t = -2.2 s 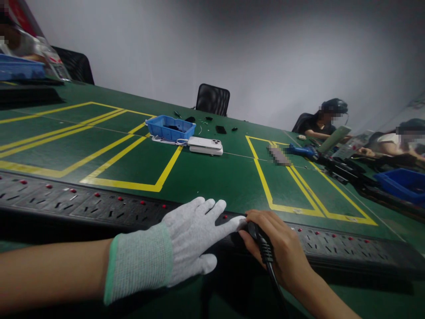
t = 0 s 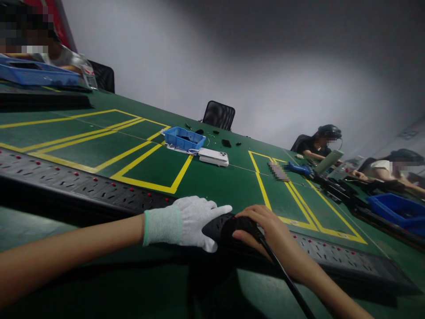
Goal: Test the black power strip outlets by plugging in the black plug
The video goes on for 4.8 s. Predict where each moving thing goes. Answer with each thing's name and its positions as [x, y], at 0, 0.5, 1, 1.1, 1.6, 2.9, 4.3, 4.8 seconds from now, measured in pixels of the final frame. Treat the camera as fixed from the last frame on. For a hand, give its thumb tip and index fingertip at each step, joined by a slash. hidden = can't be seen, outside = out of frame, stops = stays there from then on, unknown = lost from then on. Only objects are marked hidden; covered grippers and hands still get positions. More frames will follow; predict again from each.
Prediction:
black plug with cord: [244, 226] [245, 219] [239, 230] [240, 229] [241, 225] [260, 226] stops
left hand: [217, 248]/[230, 209] [217, 247]/[229, 207] [215, 246]/[230, 207] [215, 247]/[229, 207] [215, 244]/[229, 207] [236, 243]/[248, 212] [235, 240]/[246, 215] [237, 240]/[246, 215]
right hand: [236, 232]/[235, 221] [239, 220]/[238, 219] [234, 233]/[234, 216] [234, 234]/[235, 216] [239, 234]/[236, 216] [264, 240]/[265, 215] [255, 234]/[254, 218] [255, 232]/[253, 218]

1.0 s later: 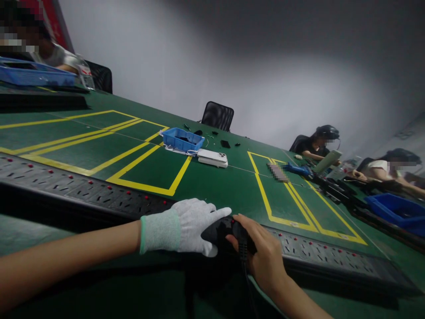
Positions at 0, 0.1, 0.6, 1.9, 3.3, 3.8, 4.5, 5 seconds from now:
black plug with cord: [239, 233] [241, 232] [241, 228] [261, 228] stops
left hand: [215, 250]/[229, 209] [215, 250]/[229, 209] [215, 247]/[229, 209] [236, 246]/[249, 214] [235, 243]/[246, 217] [237, 243]/[247, 217] stops
right hand: [234, 236]/[234, 218] [234, 237]/[235, 218] [239, 237]/[236, 218] [265, 243]/[266, 217] [256, 237]/[254, 220] stops

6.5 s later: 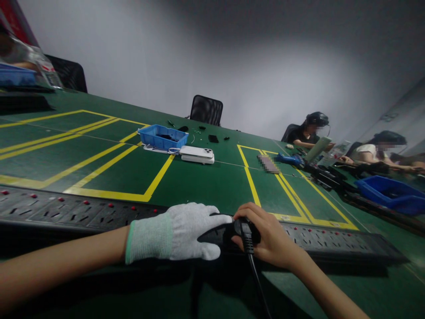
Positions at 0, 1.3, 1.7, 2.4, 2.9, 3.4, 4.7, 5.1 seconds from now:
black plug with cord: [243, 228] [243, 228] [243, 229] [250, 197] [222, 218] [220, 228] [223, 226] [224, 226]
left hand: [218, 251]/[228, 220] [218, 254]/[230, 219] [218, 253]/[229, 219] [217, 255]/[223, 208] [209, 255]/[214, 214] [208, 253]/[218, 208] [208, 250]/[218, 217] [209, 251]/[217, 218]
right hand: [237, 238]/[235, 223] [237, 237]/[231, 215] [236, 238]/[232, 218] [246, 202]/[250, 190] [216, 225]/[222, 213] [219, 237]/[218, 219] [228, 236]/[224, 216] [228, 236]/[223, 216]

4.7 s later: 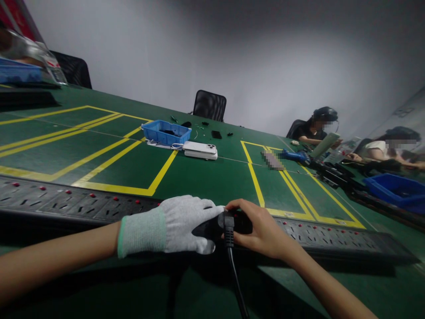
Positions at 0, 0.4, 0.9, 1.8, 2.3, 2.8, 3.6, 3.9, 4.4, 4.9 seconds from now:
right hand: [232, 232]/[228, 211] [232, 231]/[227, 212] [233, 232]/[227, 211] [223, 244]/[227, 212] [220, 245]/[226, 211] [224, 239]/[227, 212] [226, 239]/[226, 211] [226, 239]/[226, 211] [226, 240]/[226, 212] [226, 247]/[226, 212]

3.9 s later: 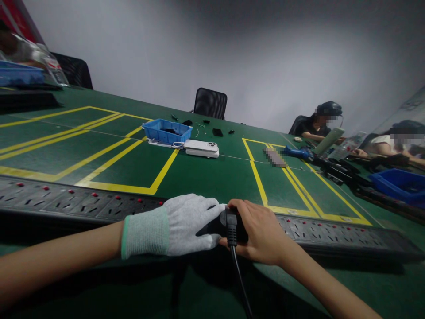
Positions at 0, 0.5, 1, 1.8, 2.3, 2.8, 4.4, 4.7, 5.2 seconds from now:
black plug with cord: [230, 219] [230, 219] [230, 219] [252, 228] [383, 175] [238, 216] hidden [247, 203] [226, 219]
left hand: [217, 239]/[223, 212] [217, 238]/[223, 212] [219, 239]/[221, 212] [229, 256]/[238, 212] [216, 254]/[230, 212] [198, 250]/[213, 211] [197, 251]/[214, 210] [196, 250]/[213, 212] [199, 248]/[212, 212]
right hand: [228, 237]/[228, 208] [227, 237]/[228, 209] [228, 245]/[227, 210] [245, 256]/[244, 218] [370, 179]/[374, 160] [227, 222]/[231, 207] unknown

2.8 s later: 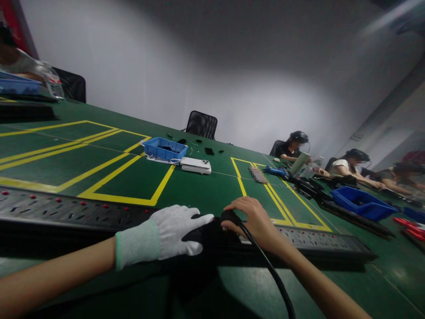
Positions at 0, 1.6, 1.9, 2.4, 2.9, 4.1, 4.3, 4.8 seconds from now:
black plug with cord: [230, 218] hidden [236, 206] [220, 221] stops
left hand: [199, 246]/[210, 216] [199, 246]/[211, 214] [198, 246]/[210, 216] [199, 245]/[209, 217] [201, 246]/[212, 216] [220, 244]/[218, 212] [219, 245]/[217, 212] [217, 248]/[218, 213]

